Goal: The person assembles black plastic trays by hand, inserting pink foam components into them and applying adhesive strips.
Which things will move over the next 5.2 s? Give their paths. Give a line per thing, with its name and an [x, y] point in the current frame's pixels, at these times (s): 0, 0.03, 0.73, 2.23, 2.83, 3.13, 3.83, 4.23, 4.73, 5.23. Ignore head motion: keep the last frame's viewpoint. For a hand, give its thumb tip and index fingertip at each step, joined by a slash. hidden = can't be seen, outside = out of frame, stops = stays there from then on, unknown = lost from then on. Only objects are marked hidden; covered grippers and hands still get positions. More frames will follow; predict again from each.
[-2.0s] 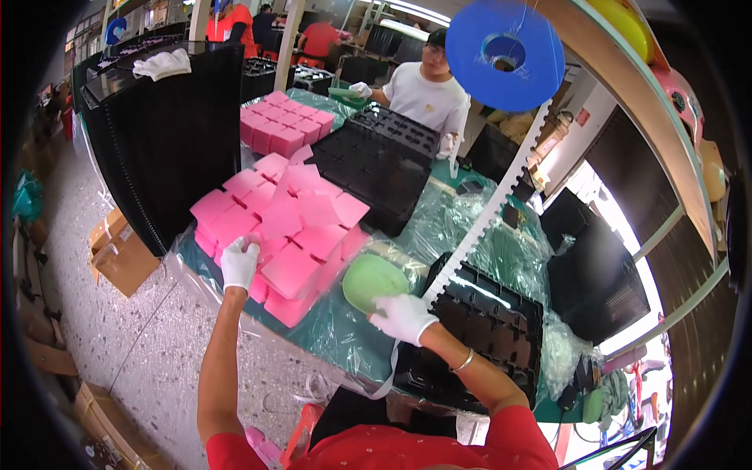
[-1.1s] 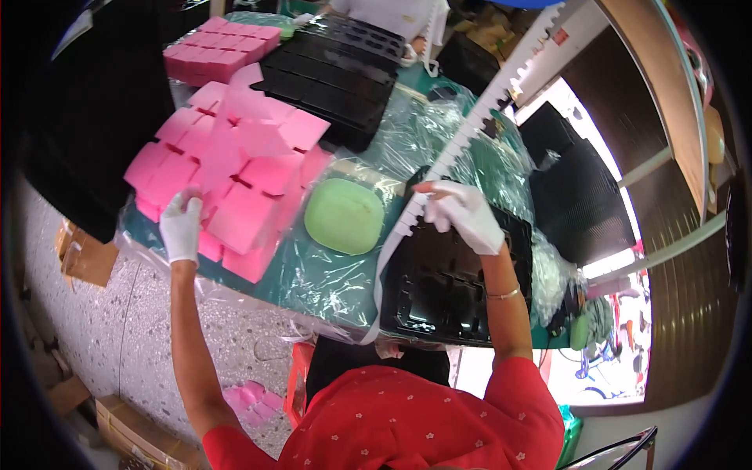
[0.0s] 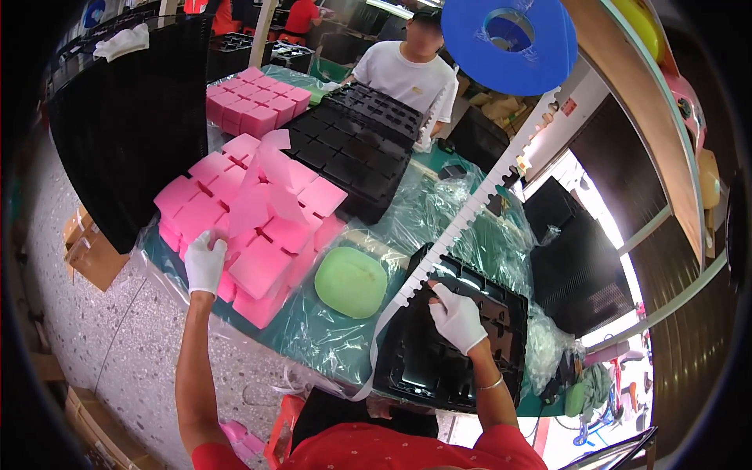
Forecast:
right hand: [434, 303]/[432, 285] [430, 303]/[429, 283] [407, 283]/[412, 240] [420, 333]/[420, 323] [420, 333]/[420, 324] unknown

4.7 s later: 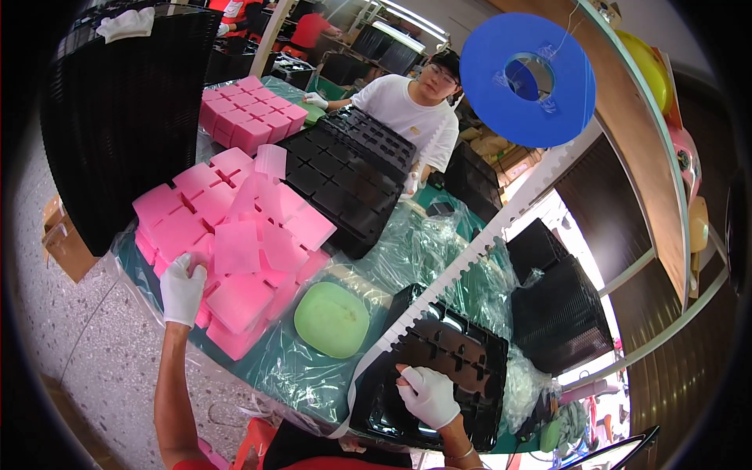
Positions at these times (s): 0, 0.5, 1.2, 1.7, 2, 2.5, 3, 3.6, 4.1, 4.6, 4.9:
green plastic dish: [331, 318] [331, 318] [333, 315] [323, 310] [364, 260] [210, 191] [198, 201] stops
pink die-cut foam sheet: [240, 241] [238, 240] [242, 236] [237, 233] [231, 232] [236, 263] [278, 282] [399, 380] [423, 402] [422, 403] [445, 395]
left hand: [197, 267]/[201, 260] [196, 267]/[199, 261] [203, 257]/[204, 252] [189, 244]/[186, 233] [195, 256]/[195, 247] [215, 278]/[214, 267] [238, 312]/[233, 277] [349, 436]/[347, 431] [322, 438]/[308, 423] [362, 374]/[347, 363] [382, 364]/[378, 358]
right hand: [399, 382]/[400, 372] [396, 385]/[396, 376] [355, 310]/[369, 291] [355, 301]/[356, 300] [390, 269]/[378, 267] [250, 186]/[247, 195] [357, 332]/[338, 326] [482, 398]/[438, 376] [481, 409]/[470, 407] [474, 407]/[467, 404] [496, 403]/[491, 398]

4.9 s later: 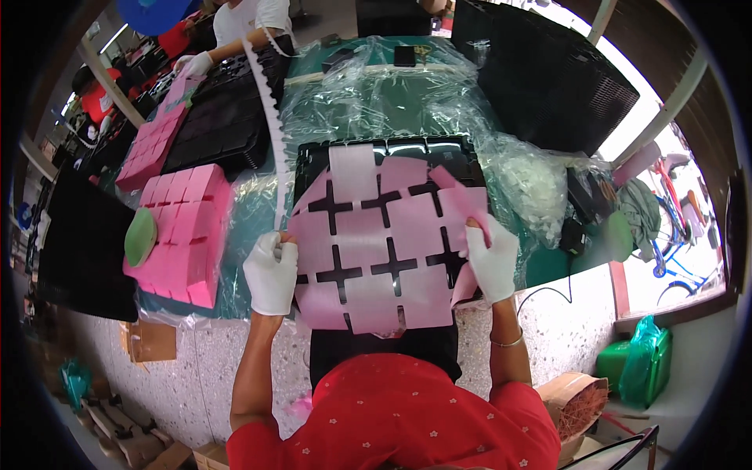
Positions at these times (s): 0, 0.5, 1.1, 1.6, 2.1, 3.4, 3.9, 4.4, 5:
pink die-cut foam sheet: [382, 241] [394, 218] stops
left hand: [291, 242]/[289, 239] [309, 206]/[308, 208] [315, 212]/[309, 212] [312, 210]/[307, 210] [308, 213]/[304, 211] [311, 212]/[305, 206] [311, 213]/[306, 208] [310, 213]/[305, 209] [296, 216]/[289, 200]
right hand: [469, 222]/[463, 217] [468, 206]/[471, 200] [474, 208]/[483, 188] [478, 208]/[484, 191] [475, 208]/[479, 191] [480, 209]/[483, 190] [482, 211]/[485, 190] [480, 213]/[484, 194] [498, 204]/[505, 187]

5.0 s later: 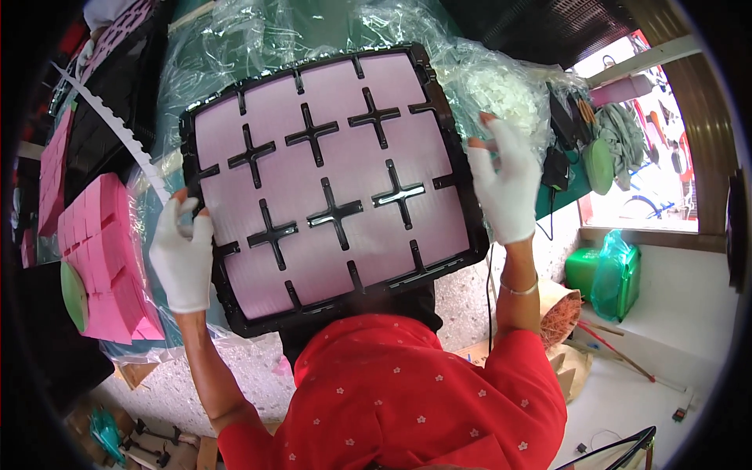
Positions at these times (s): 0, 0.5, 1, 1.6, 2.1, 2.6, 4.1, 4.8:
pink die-cut foam sheet: [325, 182] [327, 180] [324, 173] [319, 182] [327, 183] [326, 178] [328, 173] [317, 147]
black plastic tray: [328, 188] [328, 188] [328, 188] [328, 188] [328, 188] [328, 188] [332, 184] [324, 156]
left hand: [199, 216]/[186, 197] [295, 252]/[244, 207] [270, 182]/[223, 147] [289, 287]/[242, 226] [317, 333]/[266, 277] [302, 321]/[252, 271] [216, 223]/[207, 232] [200, 217]/[188, 219]
right hand: [471, 147]/[481, 123] [392, 197]/[402, 152] [378, 128]/[387, 94] [440, 211]/[442, 164] [433, 271]/[440, 225] [445, 242]/[450, 196] [470, 154]/[468, 140] [430, 15]/[425, 9]

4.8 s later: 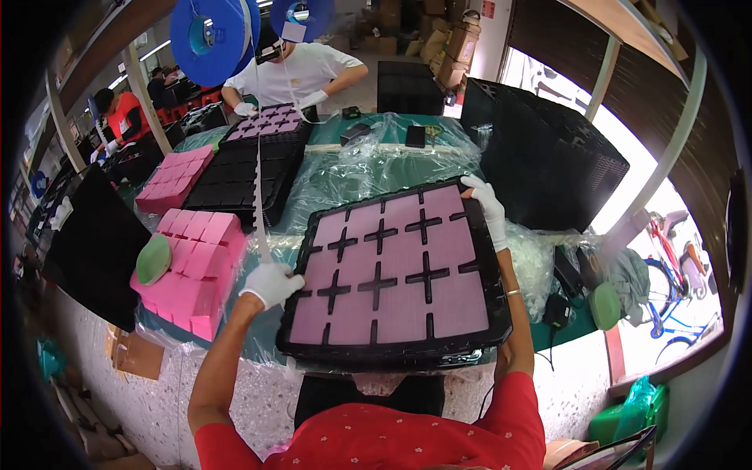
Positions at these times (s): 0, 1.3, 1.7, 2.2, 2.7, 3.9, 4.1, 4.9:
black plastic tray: [391, 273] [385, 194] stops
stack of black plastic trays: [405, 360] [405, 360] [405, 360] [388, 297] [389, 308] [386, 317] stops
left hand: [300, 277]/[286, 276] [321, 206]/[320, 198] [316, 194]/[305, 188] [309, 294]/[297, 283] [310, 312]/[292, 297] [324, 223]/[320, 229] [327, 211]/[327, 220] [315, 219]/[307, 206]
right hand: [469, 196]/[467, 192] [438, 210]/[454, 209] [460, 194]/[471, 199] [471, 286]/[474, 289] [466, 301]/[468, 309] [454, 219]/[458, 222] [455, 209]/[453, 222] [471, 218]/[474, 218]

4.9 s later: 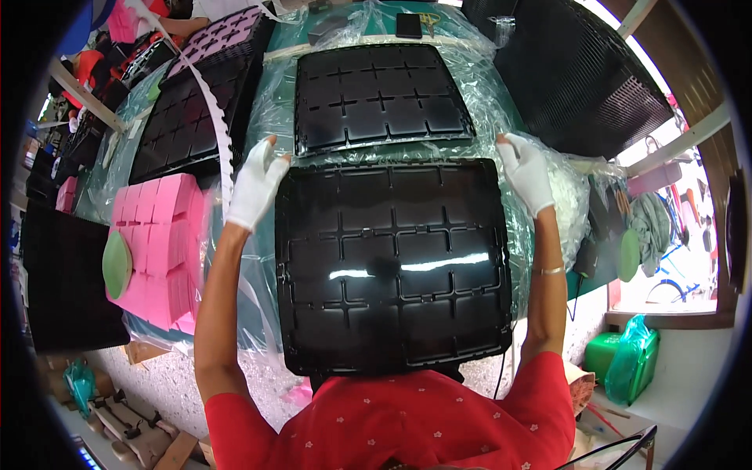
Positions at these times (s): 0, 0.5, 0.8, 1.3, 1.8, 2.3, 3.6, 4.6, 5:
stack of black plastic trays: [394, 266] [391, 252] [394, 248] [394, 263] stops
white strip of adhesive tabs: [219, 123] [219, 123] [219, 123] [251, 210] [279, 225] [303, 220] [262, 214] [218, 198] [215, 251]
small white adhesive tab: hidden hidden hidden hidden hidden hidden hidden [349, 250] [318, 198]
left hand: [283, 159]/[271, 140] [297, 296]/[276, 267] [256, 271]/[236, 253] [274, 275]/[292, 261] [302, 311]/[322, 278] [326, 320]/[350, 284] [321, 302]/[336, 293] [260, 279]/[271, 265] [251, 318]/[263, 308]
right hand: [499, 142]/[500, 139] [499, 261]/[508, 242] [505, 264]/[518, 246] [324, 329]/[330, 299] [336, 322]/[337, 310] [340, 315]/[342, 305] [468, 181]/[478, 174] [369, 239]/[370, 236] [325, 187]/[333, 189]

